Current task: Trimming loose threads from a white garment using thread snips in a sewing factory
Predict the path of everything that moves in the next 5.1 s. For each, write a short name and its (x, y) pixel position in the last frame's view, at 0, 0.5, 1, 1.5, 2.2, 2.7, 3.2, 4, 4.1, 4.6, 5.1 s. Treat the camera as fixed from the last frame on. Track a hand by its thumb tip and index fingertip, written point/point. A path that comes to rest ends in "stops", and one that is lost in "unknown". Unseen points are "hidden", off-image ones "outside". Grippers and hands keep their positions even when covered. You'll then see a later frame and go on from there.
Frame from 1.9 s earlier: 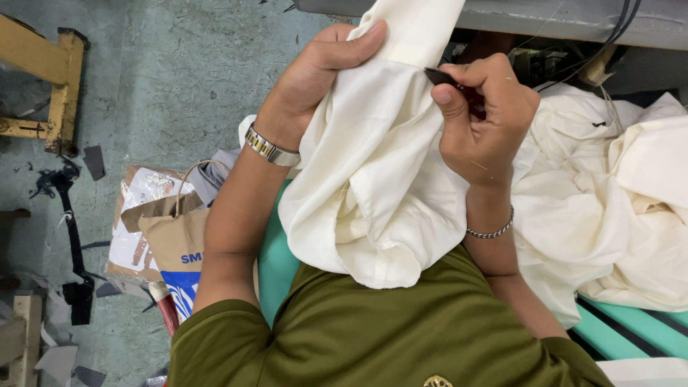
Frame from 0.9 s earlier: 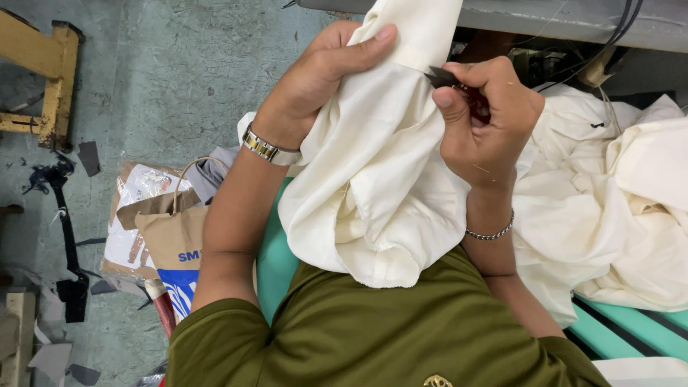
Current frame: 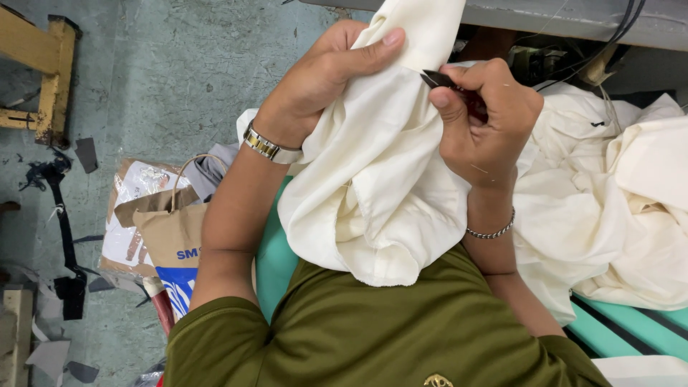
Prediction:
red-handled thread snips: (456, 90) (456, 87) (458, 90) (457, 90) (453, 99) (449, 97) (464, 92) (527, 81) (520, 78) (457, 101) (446, 96)
left hand: (401, 38)/(402, 72) (402, 35)/(401, 71) (400, 34)/(396, 73) (402, 35)/(393, 73) (413, 51)/(395, 81) (419, 58)/(387, 87) (409, 46)/(378, 85) (395, 103)/(370, 113) (395, 86)/(371, 105) (398, 52)/(375, 89) (404, 56)/(398, 86)
right hand: (440, 90)/(454, 87) (439, 87)/(454, 82) (438, 93)/(450, 77) (441, 88)/(451, 84) (428, 104)/(457, 80) (430, 102)/(454, 86) (445, 91)/(464, 66) (497, 74)/(503, 72) (495, 60)/(497, 68) (430, 111)/(460, 79) (422, 105)/(447, 80)

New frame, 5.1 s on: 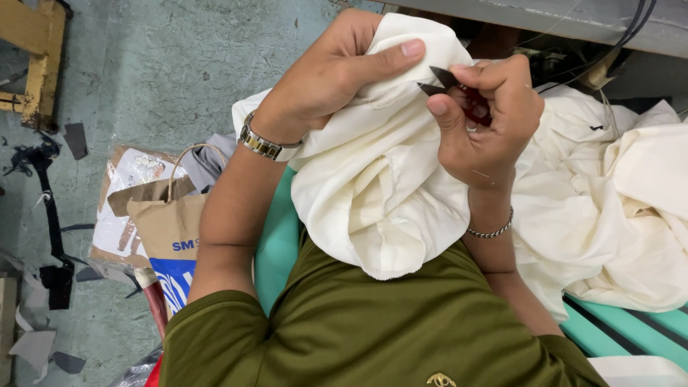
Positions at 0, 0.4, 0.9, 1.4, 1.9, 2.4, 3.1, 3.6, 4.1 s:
red-handled thread snips: (460, 94) (459, 96) (511, 106) (512, 115) (512, 148) (498, 104) (489, 91) (495, 90) (468, 110)
left hand: (424, 50)/(413, 81) (426, 50)/(404, 83) (415, 89)/(404, 92) (413, 52)/(405, 90) (402, 32)/(409, 57) (407, 33)/(412, 53) (419, 41)/(438, 48) (421, 56)/(443, 49) (430, 118)/(442, 60)
right hand: (435, 102)/(461, 77) (440, 95)/(458, 85) (474, 75)/(485, 76) (460, 81)/(480, 73) (472, 138)/(476, 136) (482, 110)/(491, 77) (466, 96)/(488, 72) (481, 91)/(492, 73) (441, 112)/(470, 95)

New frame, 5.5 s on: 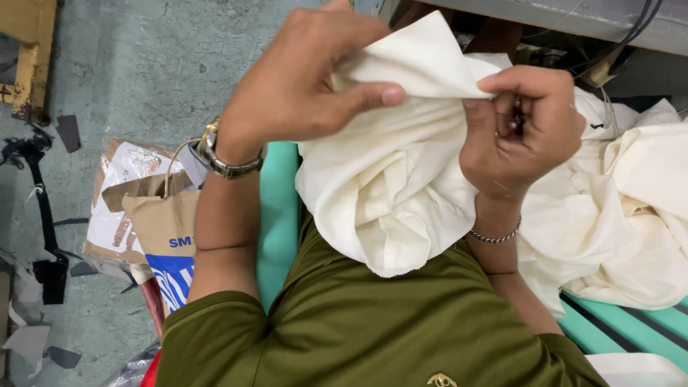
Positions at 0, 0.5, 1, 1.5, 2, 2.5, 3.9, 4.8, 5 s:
white garment: (391, 148) (399, 144) (396, 136) (396, 147) (402, 145) (401, 139) (394, 137) stops
red-handled thread snips: (515, 116) (594, 126) (559, 92) (503, 116) (580, 122) (534, 119) (500, 99) (457, 104) (461, 101)
left hand: (414, 95)/(352, 76) (397, 96)/(414, 44) (353, 4)/outside (426, 100)/(422, 53) (406, 103)/(368, 97) (406, 70)/(372, 80) (402, 22)/(378, 39) (410, 28)/(377, 50) (407, 27)/(380, 51)
right hand: (469, 84)/(491, 85) (543, 90)/(562, 91) (513, 72)/(527, 58) (460, 85)/(468, 80) (522, 91)/(526, 105) (486, 78)/(522, 76) (508, 107)/(482, 87) (442, 110)/(450, 96) (443, 108)/(452, 98)

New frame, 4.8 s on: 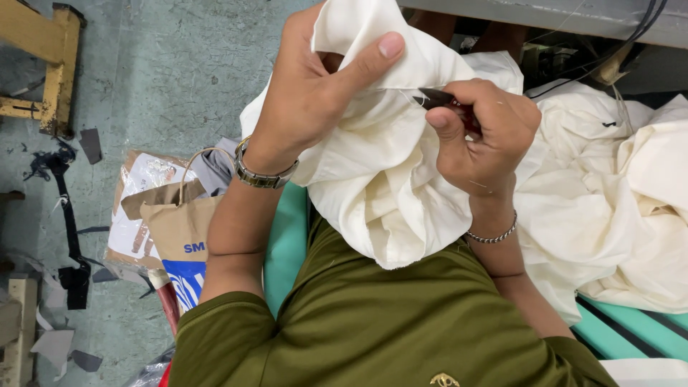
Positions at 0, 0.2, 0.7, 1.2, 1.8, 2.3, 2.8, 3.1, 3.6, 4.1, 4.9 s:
left hand: (398, 37)/(369, 58) (395, 36)/(372, 60) (387, 35)/(371, 54) (388, 43)/(378, 59) (393, 51)/(385, 65) (391, 50)/(380, 60) (394, 46)/(383, 59) (394, 46)/(380, 61) (396, 49)/(384, 56) (400, 52)/(380, 63) (402, 52)/(384, 66)
right hand: (436, 114)/(446, 99) (437, 112)/(448, 101) (445, 115)/(456, 102) (443, 120)/(450, 107) (442, 124)/(446, 113) (442, 122)/(447, 115) (441, 119)/(452, 112) (440, 116)/(452, 108) (438, 126)/(455, 112) (440, 120)/(453, 111) (436, 121)/(450, 115)

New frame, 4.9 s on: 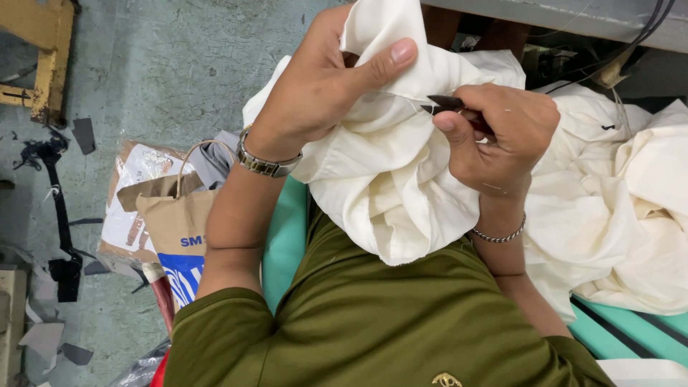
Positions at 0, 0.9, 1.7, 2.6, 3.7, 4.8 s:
left hand: (413, 47)/(393, 61) (415, 51)/(409, 62) (414, 42)/(409, 52) (420, 51)/(416, 53) (422, 41)/(413, 45) (417, 40)/(424, 44)
right hand: (443, 119)/(456, 113) (436, 128)/(455, 116) (442, 116)/(458, 112) (432, 130)/(451, 115) (443, 106)/(460, 117) (426, 128)/(451, 116)

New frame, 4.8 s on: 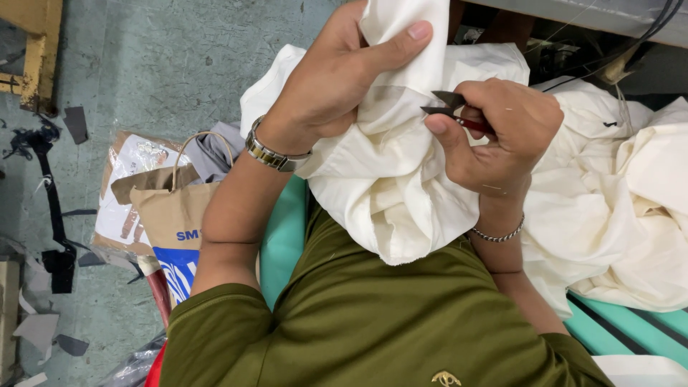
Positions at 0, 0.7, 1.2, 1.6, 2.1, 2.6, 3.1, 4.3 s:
red-handled thread snips: (460, 112) (467, 104) (493, 107) (496, 110) (479, 117) (517, 118) (477, 138) (477, 96)
left hand: (426, 29)/(433, 34) (425, 24)/(421, 19) (437, 52)/(418, 43) (435, 50)/(365, 78) (447, 67)/(381, 88) (448, 62)/(402, 92) (435, 42)/(383, 74) (428, 30)/(396, 61)
right hand: (433, 122)/(457, 110) (445, 103)/(466, 115) (454, 89)/(475, 92) (460, 86)/(484, 75) (458, 94)/(461, 94) (487, 107)/(485, 110) (435, 102)/(446, 86) (458, 107)/(470, 91)

